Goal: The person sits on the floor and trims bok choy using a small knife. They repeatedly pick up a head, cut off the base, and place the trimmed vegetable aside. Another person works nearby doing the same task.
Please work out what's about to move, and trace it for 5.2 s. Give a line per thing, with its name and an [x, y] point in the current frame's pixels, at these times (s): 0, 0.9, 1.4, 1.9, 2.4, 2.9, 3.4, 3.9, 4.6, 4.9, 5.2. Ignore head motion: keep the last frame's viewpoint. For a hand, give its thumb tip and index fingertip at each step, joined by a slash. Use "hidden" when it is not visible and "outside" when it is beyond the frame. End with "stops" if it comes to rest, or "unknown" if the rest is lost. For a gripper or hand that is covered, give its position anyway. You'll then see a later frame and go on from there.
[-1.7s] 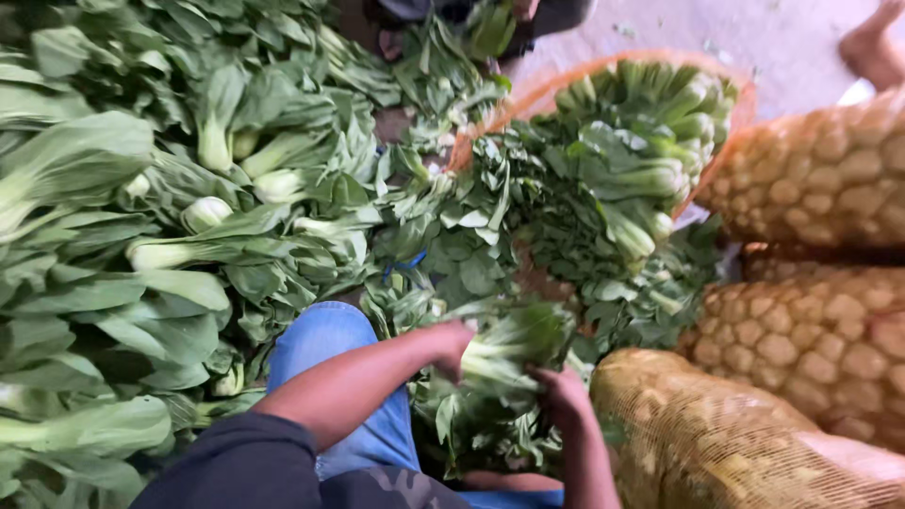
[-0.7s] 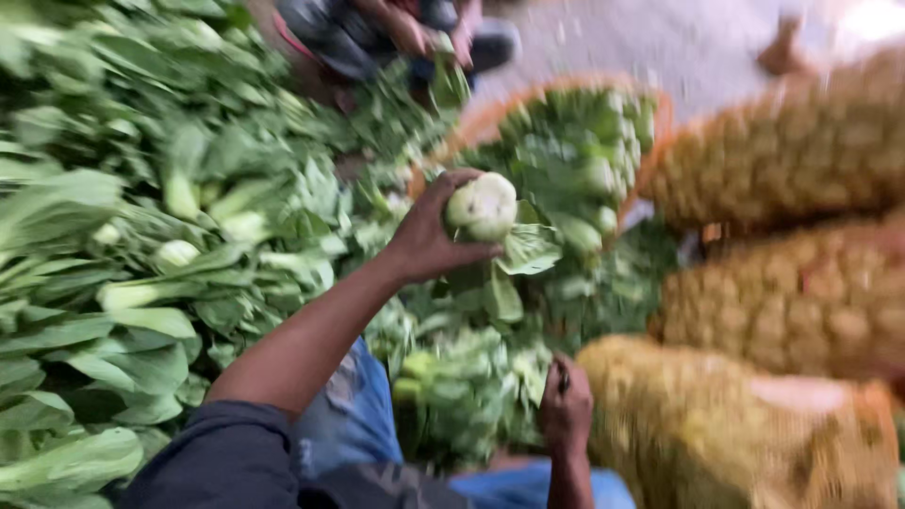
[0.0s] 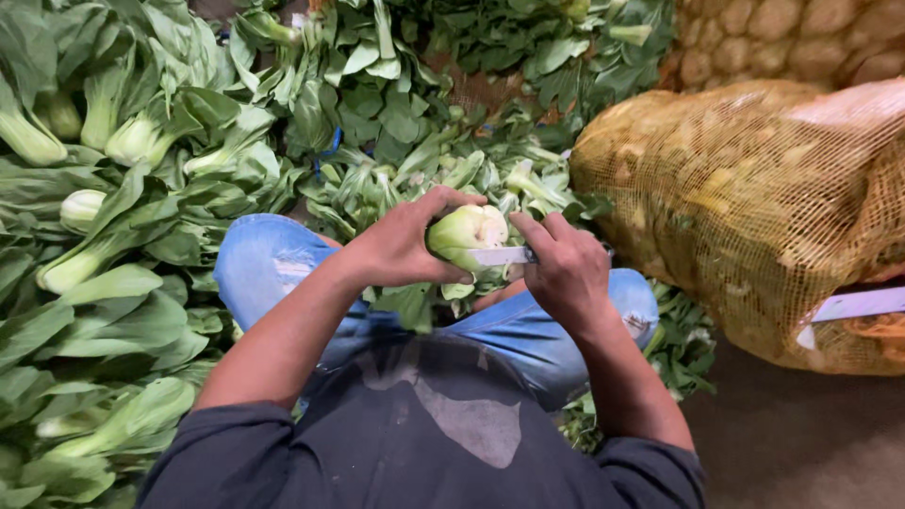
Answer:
small knife: [505, 256] [552, 259] [638, 283] [644, 234] [588, 203] [545, 243] [563, 249] hidden hidden [487, 183] [456, 217]
large bok choy head: [460, 240] [468, 240] [563, 281] [556, 242] [533, 192] [534, 212] [540, 233] [512, 174] hidden hidden hidden
bok choy head: hidden hidden hidden hidden hidden hidden hidden hidden hidden [432, 205] [433, 229]
left hand: [461, 282]/[477, 203] [469, 279]/[479, 206] [595, 189]/[593, 178] [588, 209]/[594, 194] [531, 233]/[542, 154] [535, 244]/[538, 176] [545, 264]/[549, 196] [523, 188]/[502, 134] outside unknown
right hand: [537, 252]/[516, 217] [521, 262]/[527, 223] [579, 306]/[580, 253] [597, 233]/[607, 193] [574, 214]/[590, 180] [554, 251]/[559, 216] [579, 249]/[582, 220] [620, 203]/[624, 193] [476, 152]/[483, 148] [469, 193]/[471, 170] [451, 240]/[447, 206]

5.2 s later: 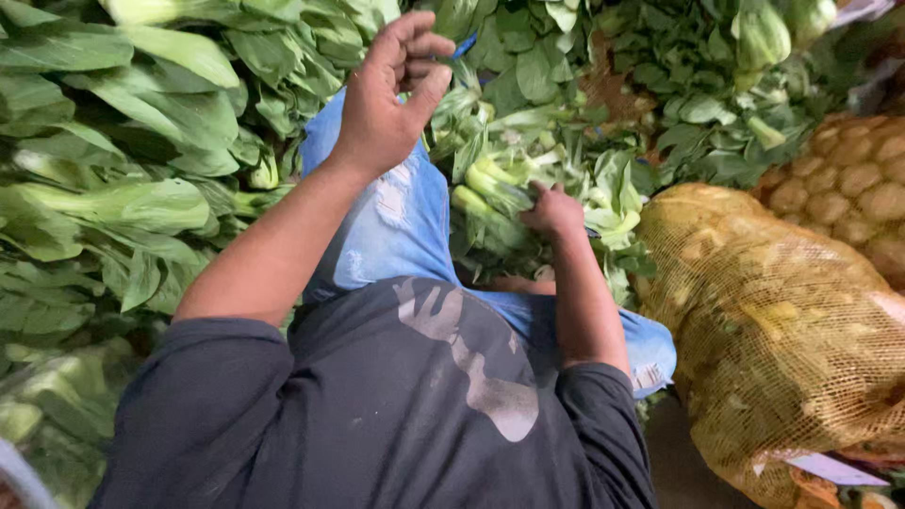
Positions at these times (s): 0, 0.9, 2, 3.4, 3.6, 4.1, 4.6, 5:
small knife: [534, 194] [701, 231] [564, 239] hidden hidden hidden hidden hidden
bok choy head: [506, 191] [592, 184] [568, 221] [687, 241] [632, 195] outside outside hidden
left hand: [449, 83]/[432, 22] [572, 193]/[590, 119] [562, 241]/[590, 194] [680, 218]/[713, 202] [704, 220]/[725, 183] [612, 171]/[617, 116] outside outside
right hand: [518, 211]/[531, 178] [647, 229]/[652, 209] [571, 248]/[575, 236] [660, 222]/[664, 200] [632, 146]/[635, 134] [594, 112]/[596, 108] [525, 101]/[539, 86] [479, 208]/[489, 180]

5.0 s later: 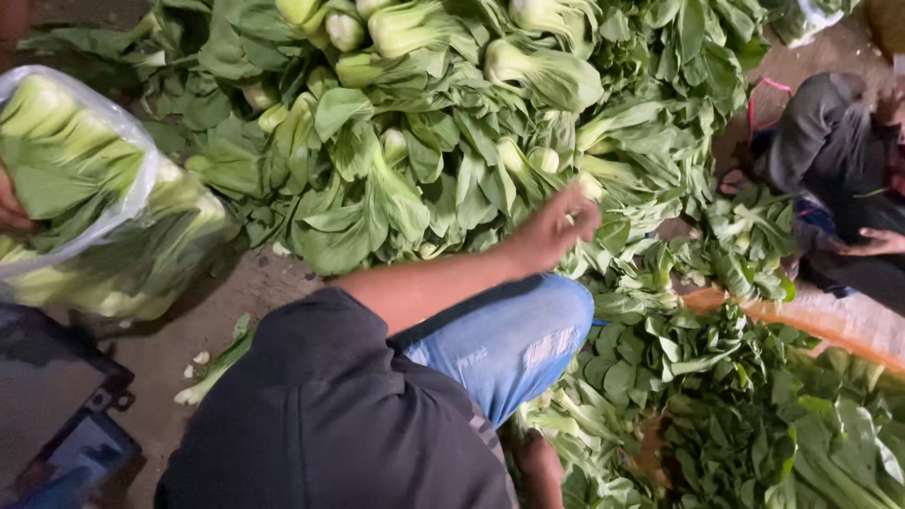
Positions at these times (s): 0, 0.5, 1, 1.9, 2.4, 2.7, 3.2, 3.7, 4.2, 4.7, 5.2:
small knife: hidden outside outside outside outside outside outside [612, 461] [627, 416] [640, 378] hidden
bok choy head: hidden [669, 464] [637, 475] outside outside outside [614, 428] hidden hidden hidden hidden
loose bok choy leaves: hidden hidden hidden hidden hidden hidden hidden [687, 362] [687, 362] [687, 362] [679, 380]
left hand: [596, 221]/[589, 185] [635, 412]/[652, 381] [624, 501]/[660, 463] outside outside outside [632, 402]/[630, 395] [681, 273]/[682, 260] [684, 345]/[691, 329] [695, 366]/[706, 352] [697, 389]/[708, 376]
right hand: [513, 435]/[534, 425] [634, 484]/[647, 462] outside outside outside outside [632, 508]/[630, 496] [609, 445]/[619, 446] [542, 360]/[558, 356] [608, 374]/[672, 382] [661, 416]/[670, 407]

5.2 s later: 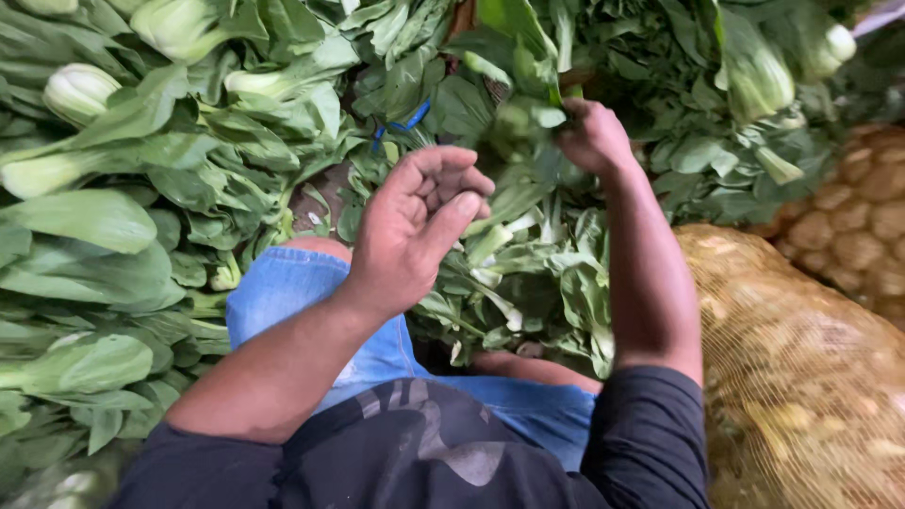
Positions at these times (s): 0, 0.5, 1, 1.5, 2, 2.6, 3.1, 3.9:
small knife: hidden hidden hidden [662, 324] [629, 354] [541, 350] [583, 348] [641, 424]
bok choy head: hidden [496, 318] [514, 281] [586, 315] [537, 278] [534, 332] [536, 349] [547, 362]
loose bok choy leaves: [520, 82] [492, 144] stops
left hand: [467, 203]/[467, 161] [505, 279]/[506, 240] [487, 280]/[514, 249] [555, 312]/[593, 256] [554, 301]/[531, 217] [535, 340]/[542, 296] [531, 367]/[543, 309] [576, 377]/[583, 313]
right hand: [547, 134]/[548, 110] [528, 308]/[527, 295] [526, 306]/[554, 278] [630, 323]/[665, 312] [623, 351]/[636, 334] [553, 366]/[564, 339] [572, 337]/[578, 320] [612, 403]/[650, 385]

